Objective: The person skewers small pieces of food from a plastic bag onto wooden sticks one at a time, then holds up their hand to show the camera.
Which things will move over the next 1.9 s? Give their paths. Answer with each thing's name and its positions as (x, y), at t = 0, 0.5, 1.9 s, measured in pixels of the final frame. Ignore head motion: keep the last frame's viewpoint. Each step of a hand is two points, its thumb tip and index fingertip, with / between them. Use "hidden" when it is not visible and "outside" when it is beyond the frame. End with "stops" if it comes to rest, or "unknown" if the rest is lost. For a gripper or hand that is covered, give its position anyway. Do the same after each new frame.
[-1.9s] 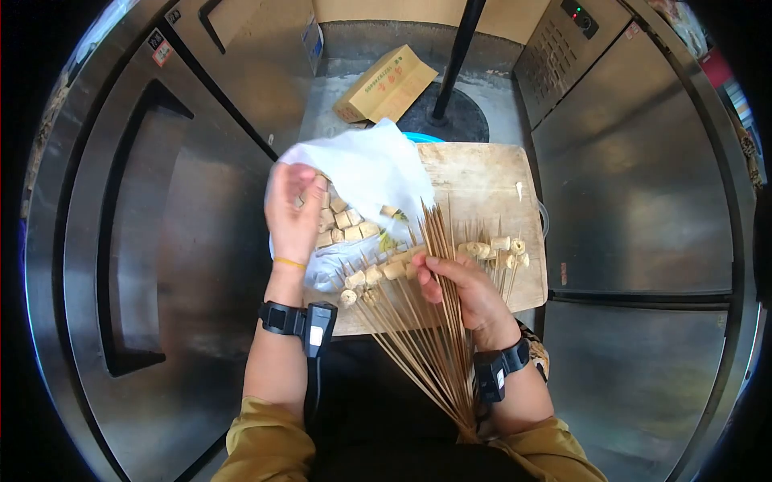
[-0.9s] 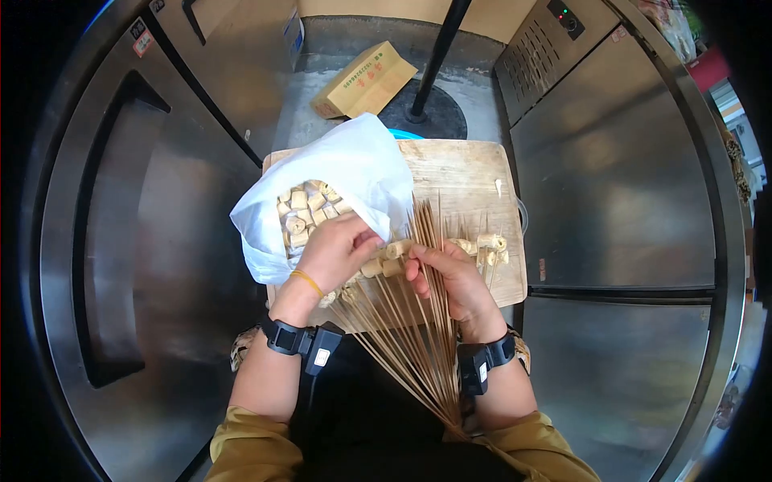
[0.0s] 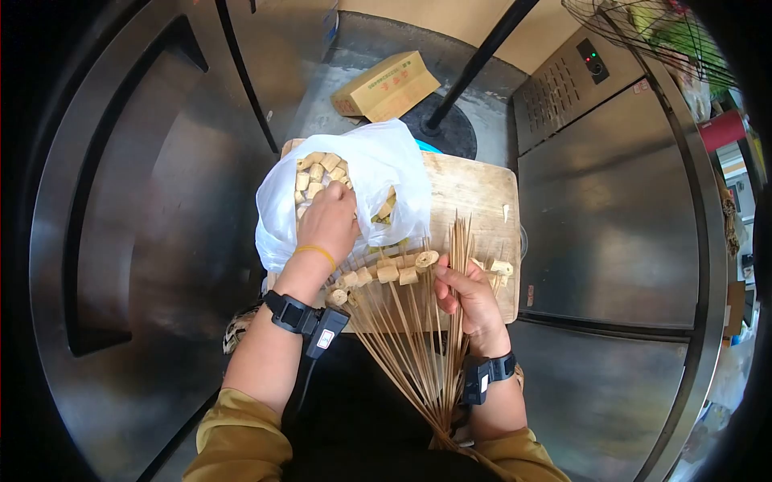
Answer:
left hand: (350, 221)/(350, 204) (354, 222)/(352, 213) (396, 213)/(412, 193)

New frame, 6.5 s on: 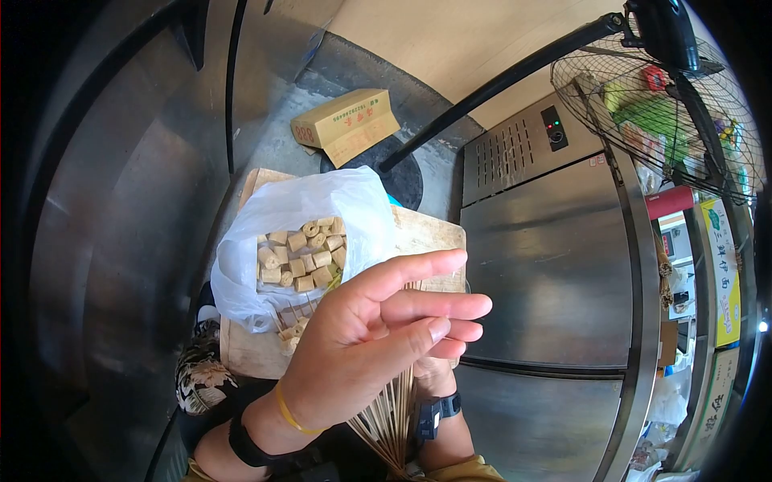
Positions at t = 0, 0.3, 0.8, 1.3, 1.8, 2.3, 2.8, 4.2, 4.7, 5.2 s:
bundle of bare wooden skewers: (405, 383) (407, 379) (406, 374) (408, 371) (408, 372) (417, 370) (455, 384) stops
left hand: (439, 321)/(449, 256) (439, 315)/(450, 256) (423, 291)/(442, 256) (430, 306)/(438, 263) (430, 300)/(443, 253) (453, 329)/(459, 248) unknown
right hand: (419, 312)/(388, 295) (415, 315)/(389, 297) (401, 315)/(390, 303) (403, 318)/(393, 317) (404, 318)/(393, 312) (407, 322)/(402, 317) outside unknown

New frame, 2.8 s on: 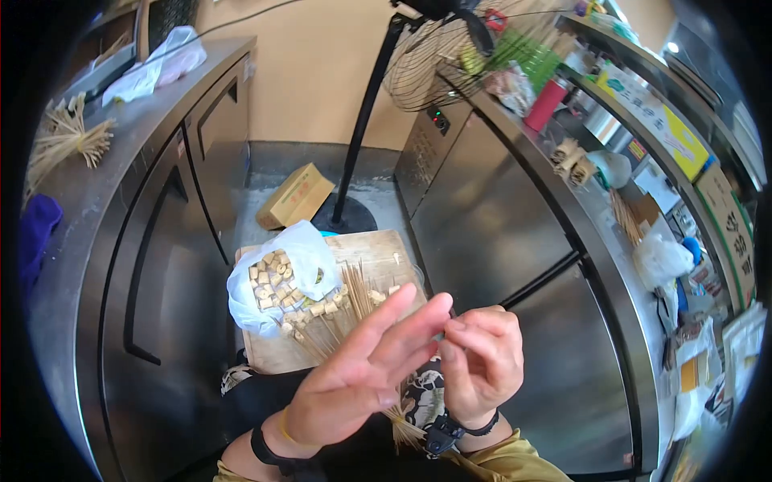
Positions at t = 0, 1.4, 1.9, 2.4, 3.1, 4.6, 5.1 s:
left hand: (398, 401)/(410, 285) (454, 439)/(446, 328) (453, 444)/(446, 330) (445, 435)/(437, 330) (294, 314)/(300, 303) (343, 289)/(344, 291) (342, 293)/(341, 300)
right hand: (432, 340)/(450, 326) (453, 378)/(469, 371) (450, 386)/(466, 383) (445, 382)/(460, 376) (380, 317)/(380, 303) (341, 299)/(337, 300) (352, 293)/(350, 300)

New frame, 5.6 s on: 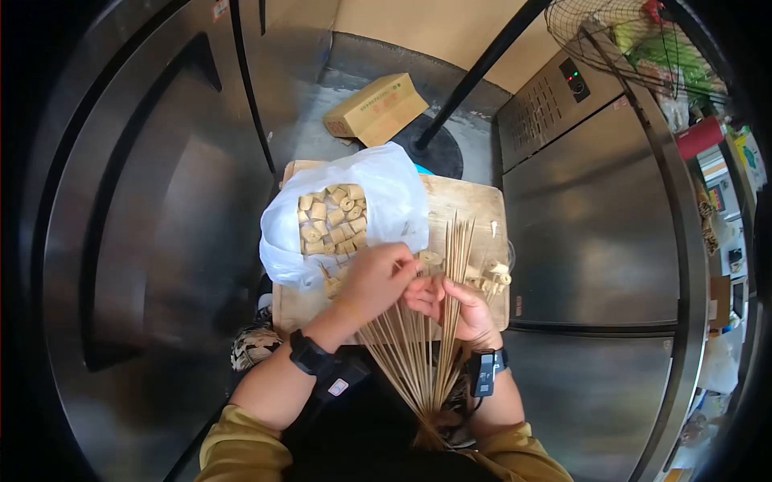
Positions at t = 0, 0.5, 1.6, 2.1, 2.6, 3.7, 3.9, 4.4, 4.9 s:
bundle of bare wooden skewers: (451, 311) (547, 315) (520, 293) (512, 292) (511, 291) (527, 287) (522, 287) (518, 290) (541, 303)
small tofu roll: hidden hidden (404, 235) (402, 217) (409, 229) (423, 252) (423, 253) (420, 257) hidden
left hand: (417, 263)/(406, 267) (311, 232)/(313, 218) (403, 230)/(408, 220) (399, 220)/(401, 206) (407, 236)/(409, 219) (418, 260)/(421, 245) (421, 260)/(421, 246) (401, 252)/(397, 251) (319, 248)/(319, 235)
right hand: (448, 277)/(438, 294) (434, 278)/(423, 282) (424, 278)/(426, 280) (419, 283)/(421, 285) (416, 284)/(420, 286) (423, 278)/(421, 269) (423, 279)/(419, 269) (438, 273)/(431, 286) (441, 280)/(427, 282)

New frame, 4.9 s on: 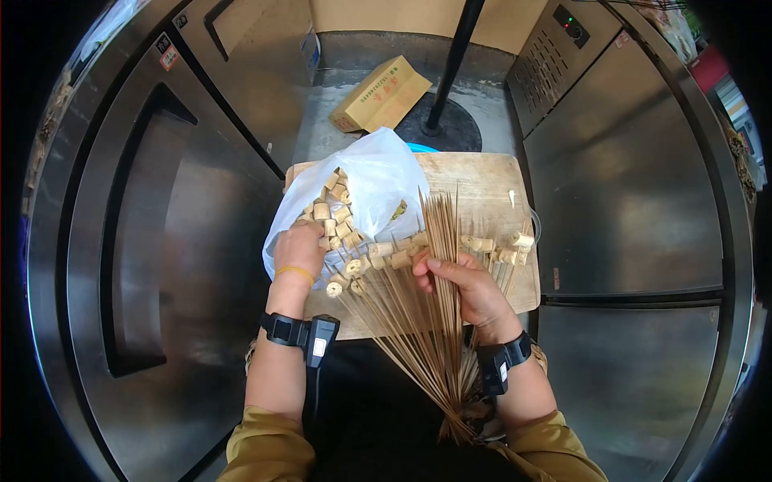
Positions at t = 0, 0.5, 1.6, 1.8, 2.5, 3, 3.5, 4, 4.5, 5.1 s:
bundle of bare wooden skewers: (448, 294) (444, 291) (427, 296) (427, 295) (434, 293) (443, 291) (452, 295) (458, 291) (444, 291) (439, 291)
small tofu roll: hidden (337, 219) (371, 192) (370, 194) (401, 216) (418, 239) (424, 238) (426, 240) hidden hidden
small tofu roll: hidden hidden hidden hidden hidden hidden hidden hidden (401, 237) (397, 208)
left hand: (322, 245)/(321, 232) (337, 229)/(337, 217) (363, 195)/(367, 179) (366, 198)/(368, 182) (396, 226)/(400, 212) (403, 231)/(402, 221) (347, 233)/(343, 207) (336, 224)/(336, 215) (399, 238)/(404, 224) (388, 214)/(395, 196)
right hand: (432, 263)/(417, 267) (425, 262)/(423, 253) (398, 268)/(399, 267) (399, 268)/(399, 266) (408, 261)/(408, 266) (418, 256)/(419, 262) (425, 258)/(434, 255) (435, 262)/(438, 256) (422, 261)/(424, 256) (418, 262)/(412, 265)

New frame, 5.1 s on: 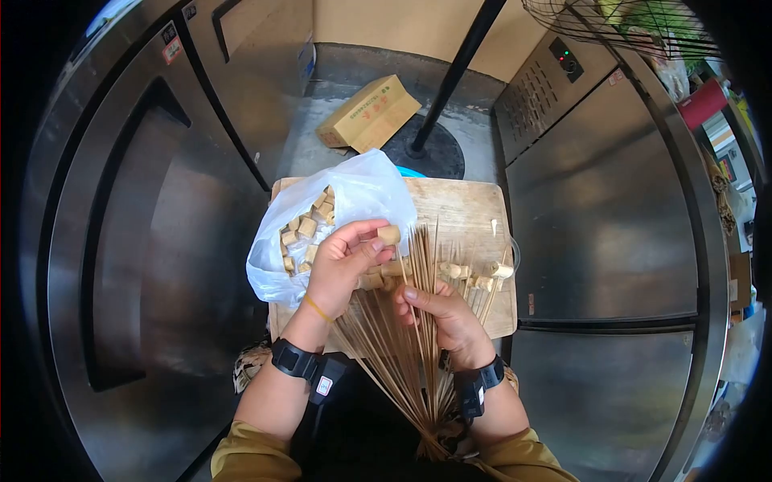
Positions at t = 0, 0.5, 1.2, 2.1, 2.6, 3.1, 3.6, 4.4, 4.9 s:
small tofu roll: (388, 235) (382, 232) (417, 267) (372, 271) (372, 271) (372, 271) (372, 271) (372, 271) hidden
small tofu roll: hidden hidden hidden hidden hidden (344, 228) (382, 235) (383, 235) (389, 238)
left hand: (380, 240)/(386, 222) (376, 241)/(379, 219) (405, 273)/(412, 261) (328, 235)/(327, 227) (316, 248)/(313, 239) (339, 231)/(345, 212) (380, 241)/(382, 221) (378, 235)/(382, 222) (387, 245)/(390, 226)
right hand: (407, 290)/(400, 292) (396, 289)/(397, 289) (413, 283)/(412, 281) (418, 271)/(395, 282) (423, 276)/(401, 287) (401, 280)/(399, 277) (403, 283)/(405, 279) (399, 283)/(403, 284) (399, 284)/(404, 286)

